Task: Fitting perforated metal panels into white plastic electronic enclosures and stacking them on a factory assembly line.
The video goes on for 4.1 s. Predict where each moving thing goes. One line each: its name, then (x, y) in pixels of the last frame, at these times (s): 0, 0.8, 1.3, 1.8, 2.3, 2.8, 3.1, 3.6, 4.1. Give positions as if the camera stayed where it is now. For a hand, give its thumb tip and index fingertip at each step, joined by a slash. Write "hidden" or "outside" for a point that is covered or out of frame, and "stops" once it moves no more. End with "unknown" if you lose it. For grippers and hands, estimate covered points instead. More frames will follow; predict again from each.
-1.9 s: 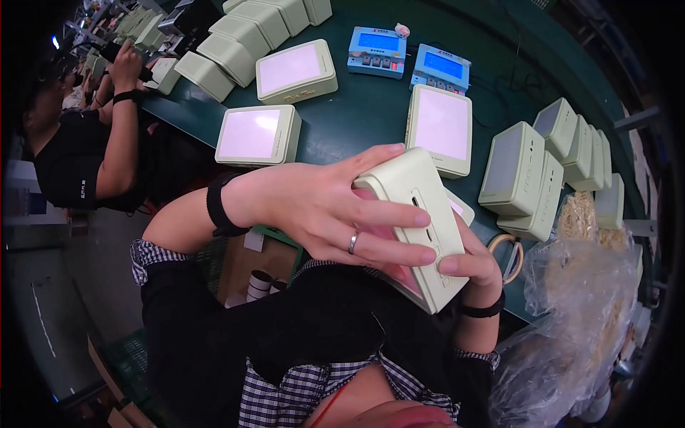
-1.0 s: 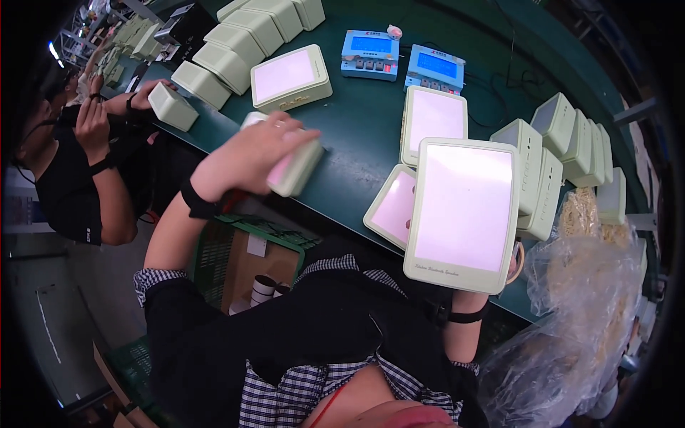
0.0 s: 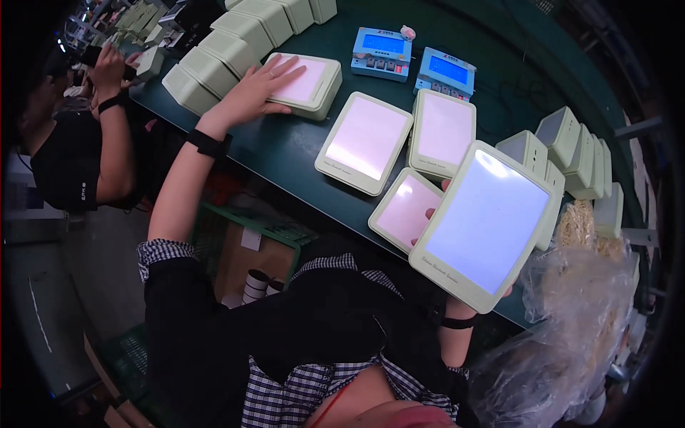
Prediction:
cream speaker with light panel: (484, 225) (504, 258) (511, 257) (517, 262) (528, 266) (526, 264) (525, 265) (529, 271) (625, 238)
cream speaker with light panel: (302, 85) (282, 103) (282, 107) (285, 106) (285, 106) (285, 106) (285, 106) (284, 103) (278, 107)
left hand: (284, 104)/(300, 68) (288, 121)/(274, 64) (281, 132)/(278, 69) (285, 129)/(273, 67) (280, 137)/(277, 69) (280, 137)/(276, 70) (281, 138)/(275, 69) (292, 123)/(275, 65) (283, 126)/(271, 70)
right hand: (519, 240)/(477, 185) (518, 243)/(482, 202) (523, 249)/(503, 202) (527, 251)/(511, 205) (533, 258)/(514, 211) (536, 262)/(528, 214) (537, 262)/(528, 214) (544, 262)/(523, 210) (653, 274)/(639, 238)

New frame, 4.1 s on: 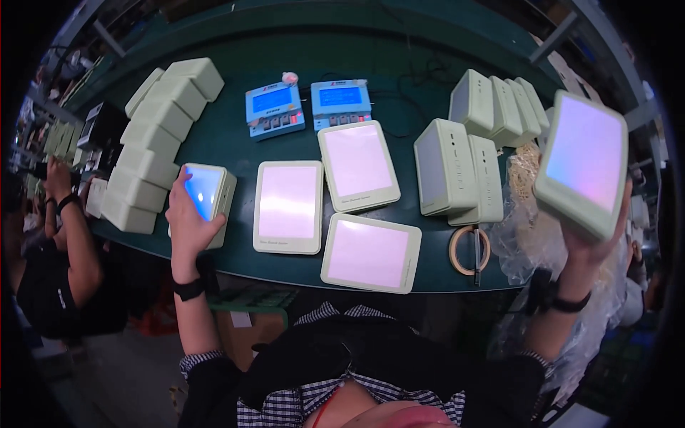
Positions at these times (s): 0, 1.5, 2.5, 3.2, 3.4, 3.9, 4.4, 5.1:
cream speaker with light panel: (583, 163) (475, 59) hidden hidden hidden (499, 73) hidden hidden
cream speaker with light panel: (289, 207) (289, 207) (289, 207) (289, 207) (280, 200) (232, 185) stops
cream speaker with light panel: (205, 201) (205, 199) (206, 221) (381, 73) (447, 13) (489, 31) (486, 55) (496, 81)
cream speaker with light panel: (359, 165) (359, 165) (359, 165) (359, 165) (359, 165) (358, 163) (309, 168) (315, 162)
left hand: (217, 215)/(185, 169) (230, 210)/(192, 164) (296, 135)/(283, 106) (322, 213)/(296, 161) (302, 227)/(291, 174) (372, 205)/(378, 156) (332, 199)/(324, 153) (321, 201)/(319, 146)
right hand: (627, 183)/(598, 156) (495, 61)/(489, 51) (340, 227)/(272, 134) (469, 57)/(444, 33) (505, 21)/(493, 19) (497, 32)/(503, 31) (496, 63)/(502, 55) (534, 77)/(523, 42)

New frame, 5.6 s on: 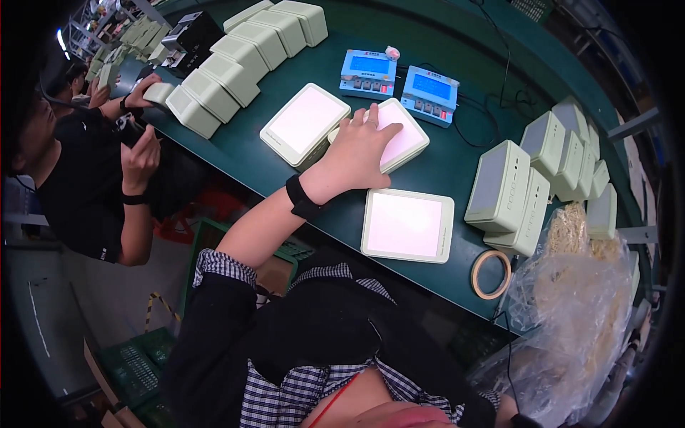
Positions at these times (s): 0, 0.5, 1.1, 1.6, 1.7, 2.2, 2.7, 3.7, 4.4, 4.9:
cream speaker with light panel: (387, 136) (394, 136) (394, 136) (394, 136) (394, 136) (399, 135) (392, 137) (371, 154) (390, 162) (393, 162)
cream speaker with light panel: (408, 226) (408, 226) (408, 226) (408, 226) (408, 226) (408, 226) (414, 222) (432, 182) (438, 188) (438, 188)
left hand: (381, 173)/(399, 127) (386, 170)/(404, 126) (374, 171)/(406, 125) (374, 175)/(402, 124) (376, 176)/(403, 126) (389, 171)/(403, 115) (391, 163)/(386, 92) (364, 165)/(360, 97) (391, 171)/(371, 125) (381, 165)/(373, 127)

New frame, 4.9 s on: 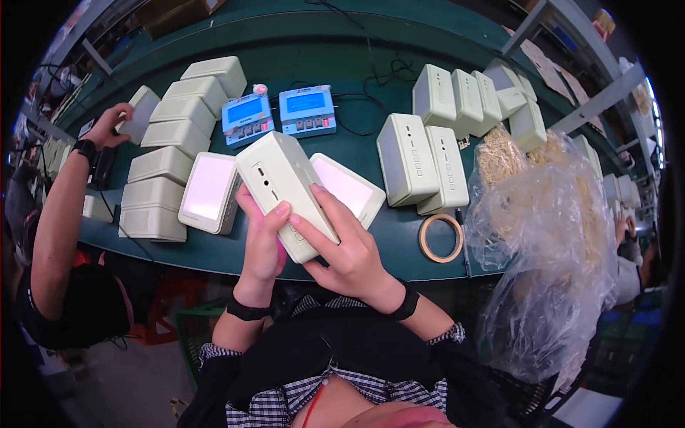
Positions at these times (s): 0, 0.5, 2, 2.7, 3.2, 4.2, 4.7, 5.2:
cream speaker with light panel: (285, 196) (302, 195) (452, 49) (467, 59) stops
cream speaker with light panel: (348, 190) (348, 190) (348, 190) (348, 190) (348, 190) (337, 203) (339, 234) (341, 234)
left hand: (276, 204)/(260, 172) (265, 208)/(270, 172) (238, 239)/(211, 200) (252, 251)/(231, 207) (254, 262)/(234, 218) (349, 247)/(323, 174) (334, 296)/(329, 200) (331, 295)/(331, 204)
right hand: (308, 253)/(290, 217) (315, 254)/(297, 222) (458, 54)/(466, 42) (433, 89)/(459, 80) (435, 98)/(457, 77) (389, 215)/(382, 197) (376, 261)/(331, 225) (369, 263)/(328, 230)

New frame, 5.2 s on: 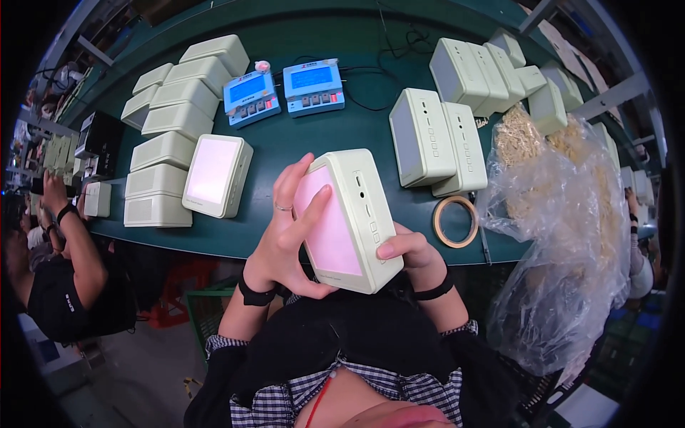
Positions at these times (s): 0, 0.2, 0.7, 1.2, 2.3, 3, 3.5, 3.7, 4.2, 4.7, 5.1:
cream speaker with light panel: (217, 175) (217, 175) (217, 175) (219, 169) (300, 172) stops
cream speaker with light panel: (348, 220) (351, 220) (351, 220) (375, 202) (431, 212) (402, 230) (395, 230) (392, 230) (393, 229) (393, 229) (387, 231)
right hand: (378, 251)/(337, 213) (377, 242)/(336, 210) (400, 241)/(357, 203) (423, 219)/(380, 179) (461, 200)/(394, 176) (440, 242)/(398, 206) unknown

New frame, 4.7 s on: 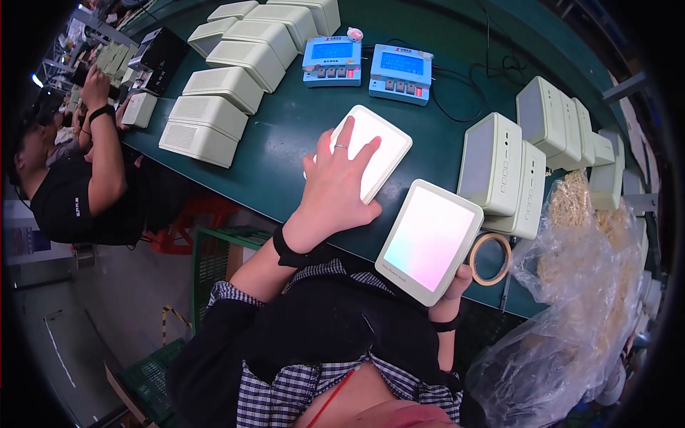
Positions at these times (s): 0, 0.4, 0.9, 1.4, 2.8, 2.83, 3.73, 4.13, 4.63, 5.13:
cream speaker with light panel: (362, 154) (362, 154) (360, 154) (359, 155) (353, 144) (353, 144) (345, 145) stops
cream speaker with light panel: (429, 242) (423, 242) (415, 242) (409, 230) (414, 195) (415, 194) (410, 187) (412, 189) (415, 190) hidden
left hand: (366, 201)/(376, 143) (364, 202)/(376, 144) (355, 202)/(368, 141) (360, 200)/(371, 137) (342, 142)/(347, 93) (341, 142)/(349, 93) (329, 134)/(348, 97) stops

